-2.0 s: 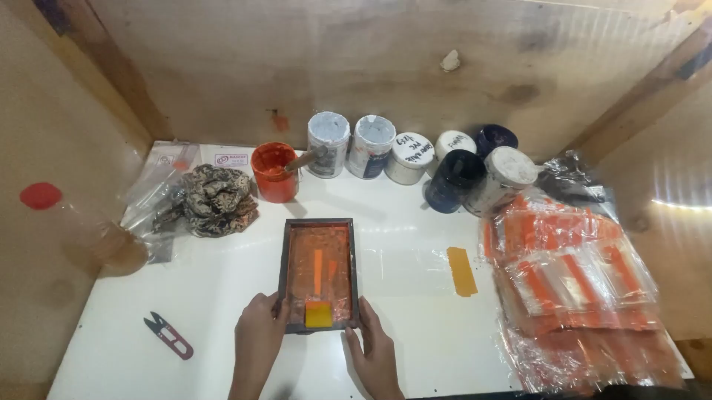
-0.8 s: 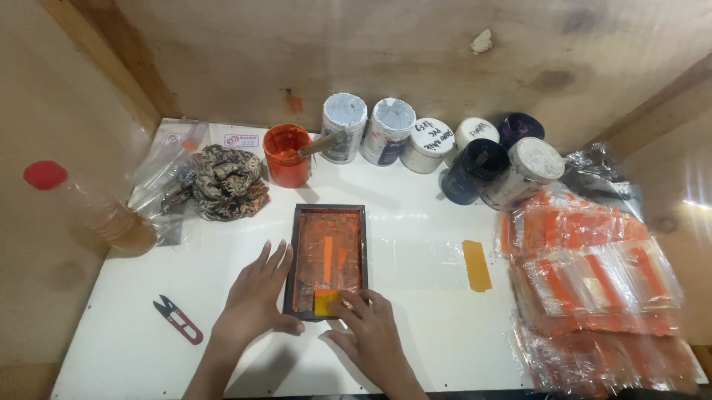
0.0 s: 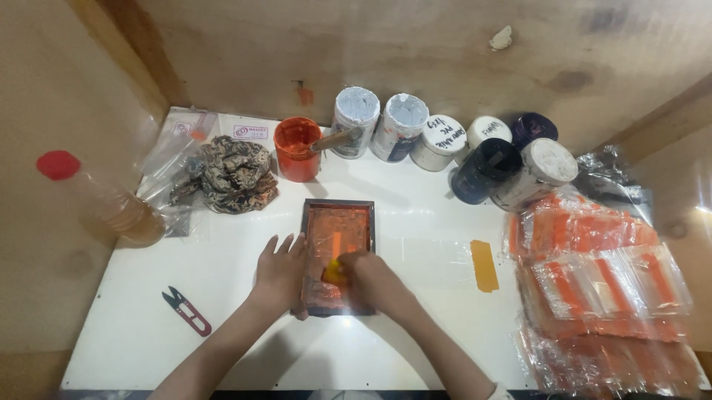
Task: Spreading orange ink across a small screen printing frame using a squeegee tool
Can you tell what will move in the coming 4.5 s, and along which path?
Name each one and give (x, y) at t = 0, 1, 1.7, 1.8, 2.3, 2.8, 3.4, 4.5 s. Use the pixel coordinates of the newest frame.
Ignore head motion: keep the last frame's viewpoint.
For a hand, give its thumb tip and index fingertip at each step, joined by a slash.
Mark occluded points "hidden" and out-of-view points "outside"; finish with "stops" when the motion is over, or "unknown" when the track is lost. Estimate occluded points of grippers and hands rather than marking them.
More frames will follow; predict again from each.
small yellow squeegee: (335, 272) (338, 233) (337, 259) (333, 278) (338, 276) (342, 232) (336, 283) (325, 275)
right hand: (343, 288)/(337, 271) (354, 243)/(341, 233) (336, 275)/(335, 273) (346, 300)/(334, 288) (341, 298)/(337, 288) (352, 247)/(346, 231) (348, 295)/(341, 287) (332, 289)/(326, 278)

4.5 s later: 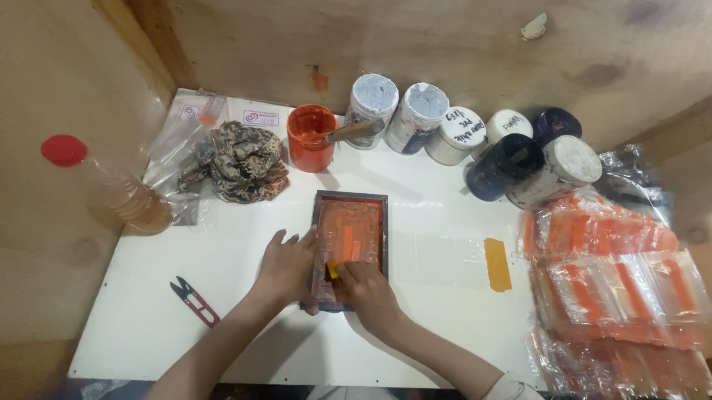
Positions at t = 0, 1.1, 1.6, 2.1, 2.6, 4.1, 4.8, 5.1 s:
small yellow squeegee: (334, 270) (345, 262) (330, 210) (326, 239) (325, 280) (349, 221) (357, 219) (362, 247)
left hand: (315, 317)/(317, 240) (317, 315)/(320, 240) (304, 299)/(315, 239) (310, 302)/(318, 242) (306, 301)/(317, 241) (294, 288)/(314, 241) (305, 301)/(315, 241) (304, 305)/(312, 243)
right hand: (342, 285)/(336, 274) (348, 279)/(344, 277) (342, 218)/(330, 208) (331, 250)/(327, 238) (332, 296)/(328, 284) (372, 235)/(348, 219) (374, 234)/(364, 213) (362, 268)/(361, 253)

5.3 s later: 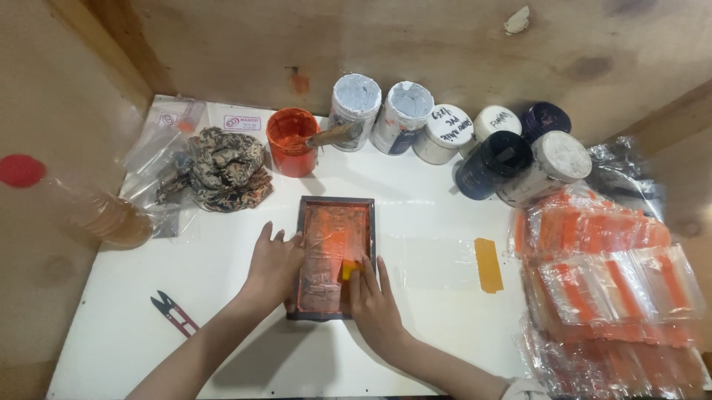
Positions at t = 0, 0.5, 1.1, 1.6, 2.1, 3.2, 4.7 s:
small yellow squeegee: (349, 269) (346, 291) (333, 272) (331, 249) (333, 271) (334, 255) (334, 229)
left hand: (290, 317)/(293, 257) (289, 313)/(293, 260) (278, 295)/(299, 252) (287, 312)/(299, 251) (283, 306)/(299, 250) (281, 299)/(298, 254) (278, 284)/(295, 256)
right hand: (364, 291)/(356, 270) (366, 319)/(352, 289) (332, 290)/(333, 280) (332, 262)/(333, 253) (342, 269)/(336, 263) (350, 262)/(342, 256) (343, 238)/(339, 227)

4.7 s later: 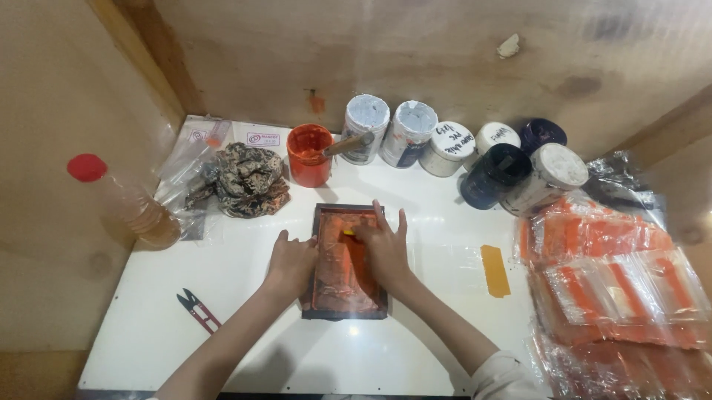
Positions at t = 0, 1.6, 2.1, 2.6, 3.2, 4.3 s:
small yellow squeegee: (348, 232) (345, 270) (350, 253) (359, 242) (353, 243) (329, 312)
left hand: (295, 284)/(311, 258) (450, 374)/(457, 372) unknown
right hand: (356, 241)/(353, 230) (357, 271)/(342, 265) (372, 256)/(356, 248) (379, 250)/(365, 239) (371, 257)/(358, 242) (341, 317)/(337, 309)

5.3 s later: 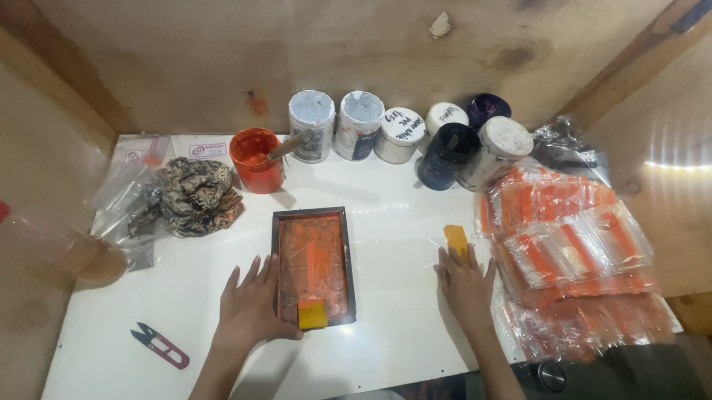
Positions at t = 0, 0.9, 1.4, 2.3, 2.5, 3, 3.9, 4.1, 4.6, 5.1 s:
small dark screen printing frame with orange ink: (314, 269) (312, 268) (312, 268) (309, 265) (309, 266) (308, 264) (242, 296) (287, 292) (368, 276) (359, 271)
small yellow squeegee: (313, 314) (312, 295) (368, 315) stops
left hand: (302, 338)/(275, 257) (302, 315)/(265, 251) (279, 280)/(268, 293) (273, 277)/(268, 294) (274, 277)/(269, 294) (275, 278)/(269, 294) (198, 318)/(195, 334) (248, 313)/(237, 329) (323, 308)/(325, 295) (319, 299)/(319, 290)
right hand: (439, 267)/(441, 250) (324, 305)/(320, 286) (370, 285)/(370, 264) (394, 277)/(390, 259) (394, 277)/(391, 258) (395, 278)/(391, 258) (392, 278)/(391, 259) (385, 298)/(381, 276) (409, 289)/(405, 271) (395, 284)/(395, 267)

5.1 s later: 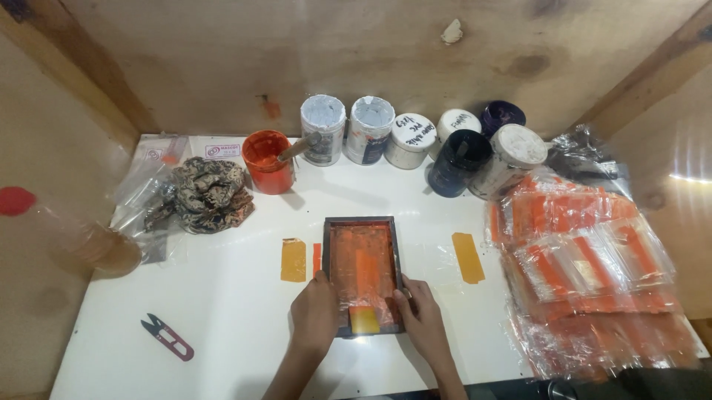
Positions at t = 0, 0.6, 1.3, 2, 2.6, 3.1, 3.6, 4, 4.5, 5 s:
small yellow squeegee: (364, 320) (364, 320) (364, 320) (364, 320) (360, 316) (358, 270) (363, 286) (357, 252) (356, 256) (356, 301)
left hand: (322, 302)/(323, 292) (321, 302)/(324, 288) (327, 306)/(325, 286) (324, 299)/(324, 284) (323, 328)/(330, 248) (316, 325)/(331, 257) (323, 330)/(332, 254) (321, 328)/(332, 254) (322, 330)/(331, 255) (304, 311)/(329, 255)
right hand: (397, 291)/(399, 274) (397, 285)/(398, 269) (398, 281)/(398, 268) (397, 281)/(396, 269) (362, 336)/(360, 321) (373, 273)/(366, 268) (378, 312)/(369, 289) (366, 274)/(362, 251) (369, 265)/(365, 266) (372, 311)/(363, 300)

